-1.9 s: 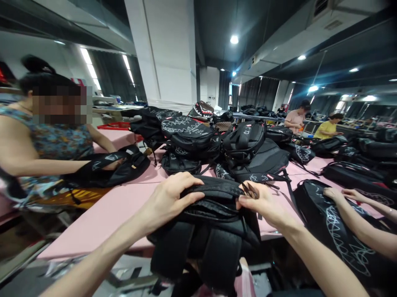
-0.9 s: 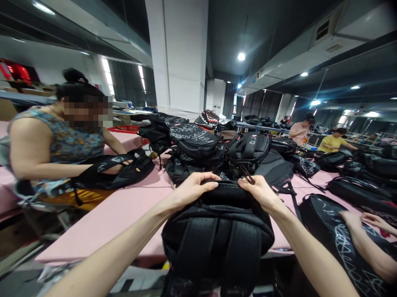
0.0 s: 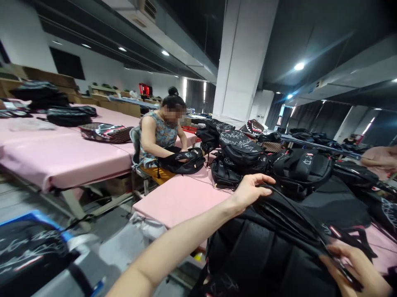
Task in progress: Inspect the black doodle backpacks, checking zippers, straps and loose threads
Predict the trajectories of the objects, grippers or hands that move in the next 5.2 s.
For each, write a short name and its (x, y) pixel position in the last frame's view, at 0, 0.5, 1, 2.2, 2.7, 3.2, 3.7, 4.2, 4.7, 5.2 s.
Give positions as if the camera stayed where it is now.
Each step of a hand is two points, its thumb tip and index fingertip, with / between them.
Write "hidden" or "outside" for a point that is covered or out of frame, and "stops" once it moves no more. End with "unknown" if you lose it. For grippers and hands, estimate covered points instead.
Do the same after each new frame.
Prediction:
black doodle backpack: (267, 252) (272, 253) (277, 267) (278, 236) (272, 228) (270, 222) (267, 231) (248, 296) (242, 292) (241, 289)
small thread snips: hidden hidden hidden (335, 246) (327, 253) (320, 258) (319, 253) outside (286, 296) (238, 265)
left hand: (273, 193)/(278, 184) (254, 209)/(253, 186) (274, 205)/(269, 186) (246, 215)/(244, 205) (241, 209)/(239, 208) (240, 199)/(236, 202) (237, 196)/(234, 206) (223, 232)/(219, 242) (225, 289)/(221, 287) (213, 291)/(216, 276)

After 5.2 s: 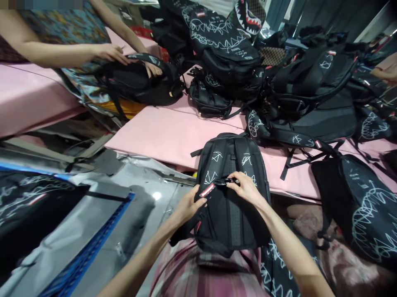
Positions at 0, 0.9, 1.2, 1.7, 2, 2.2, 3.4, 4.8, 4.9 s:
small thread snips: (228, 181) (221, 172) (221, 171) (221, 172) (221, 173) (219, 175) (222, 171) (214, 184) (212, 186)
right hand: (227, 184)/(227, 178) (218, 175)/(219, 174) (217, 176)/(218, 173) (218, 176)/(218, 174) (218, 176)/(218, 174) (215, 179)/(217, 176) (220, 175)/(220, 170) (216, 185)/(215, 181) (215, 188)/(212, 184)

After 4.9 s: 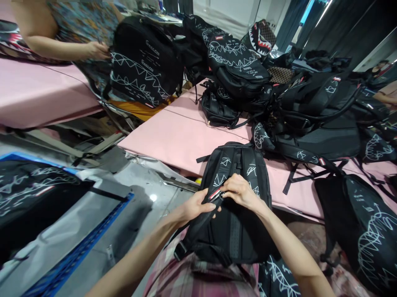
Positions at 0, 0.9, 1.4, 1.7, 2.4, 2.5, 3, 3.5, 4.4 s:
black doodle backpack: (231, 206) (234, 209) (234, 208) (235, 207) (235, 204) (236, 204) (235, 203) (234, 203) (237, 201)
small thread snips: (219, 195) (242, 206) (241, 206) (240, 204) (241, 195) (242, 195) (241, 194) (243, 195) (282, 223)
left hand: (218, 207)/(219, 198) (236, 213)/(237, 195) (236, 215)/(237, 196) (237, 214)/(237, 195) (231, 213)/(231, 194) (232, 214)/(232, 194) (232, 213)/(232, 195) (230, 215)/(231, 197) (217, 228)/(215, 225)
right hand: (221, 197)/(219, 193) (246, 211)/(244, 205) (245, 208)/(243, 205) (243, 209)/(242, 203) (247, 200)/(245, 198) (247, 199)/(245, 198) (244, 198)/(243, 196) (243, 195)/(241, 196) (277, 218)/(273, 218)

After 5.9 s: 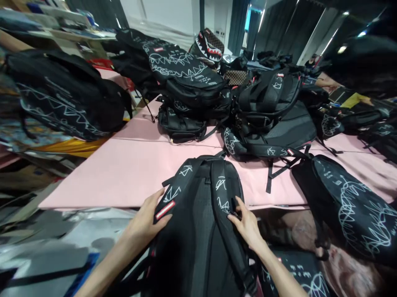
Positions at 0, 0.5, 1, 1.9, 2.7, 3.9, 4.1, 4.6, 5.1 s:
black doodle backpack: (202, 229) (207, 203) (215, 203) (213, 204) (209, 194) (216, 195) (216, 197) (210, 205) (204, 208)
small thread snips: (236, 212) (236, 200) (249, 181) (252, 180) hidden (257, 171) (258, 173) (258, 172) (261, 174)
left hand: (168, 211)/(163, 190) (233, 167)/(233, 168) (242, 168)/(239, 171) (237, 155)/(238, 154) (228, 145)/(229, 146) (242, 149)/(235, 152) (240, 149)/(238, 151) unknown
right hand: (233, 213)/(237, 196) (231, 202)/(229, 195) (248, 182)/(248, 181) (250, 180)/(248, 181) (241, 152)/(241, 151) (255, 173)/(247, 176) (256, 173)/(248, 177) (257, 175)/(249, 177) (257, 176)/(250, 182)

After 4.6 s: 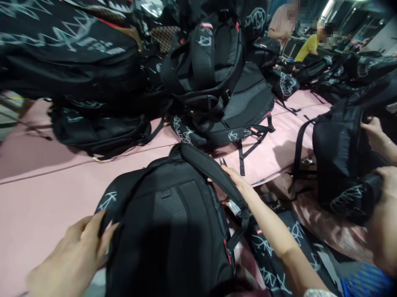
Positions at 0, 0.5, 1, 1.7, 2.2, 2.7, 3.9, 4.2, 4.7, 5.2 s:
black doodle backpack: (169, 231) (166, 234) (164, 241) (162, 266) (174, 265) (179, 258) (180, 253) (179, 253) (177, 244) (180, 232)
small thread snips: (223, 163) (227, 165) (231, 182) (184, 233) (201, 227) (204, 213) (206, 193) (191, 183) hidden hidden
right hand: (223, 167)/(215, 173) (223, 169)/(218, 176) (218, 184)/(222, 173) (183, 222)/(185, 228) (203, 217)/(193, 222) (206, 208)/(199, 213) (211, 190)/(195, 190) (196, 188)/(193, 177) (199, 189)/(199, 191) (202, 186)/(202, 192)

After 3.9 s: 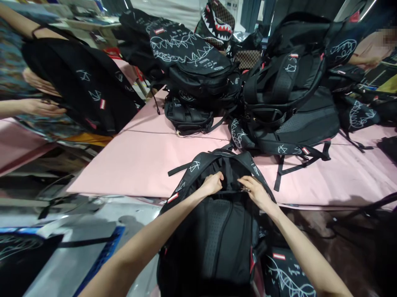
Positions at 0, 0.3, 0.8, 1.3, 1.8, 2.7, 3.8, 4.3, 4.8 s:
black doodle backpack: (211, 227) (210, 226) (210, 218) (215, 210) (216, 216) (213, 220) stops
small thread snips: (244, 189) (234, 175) hidden hidden hidden (234, 184) stops
left hand: (217, 185)/(222, 181) (215, 188)/(219, 185) (223, 184)/(226, 181) (229, 185)/(228, 183) (230, 185)/(227, 187) (219, 186)/(222, 183) (228, 190)/(222, 191) (223, 188)/(221, 191) (223, 189)/(224, 191)
right hand: (248, 188)/(236, 182) (237, 181)/(237, 171) (237, 184)/(237, 185) (241, 182)/(240, 187) (240, 188)/(239, 191) (235, 185)/(234, 185) stops

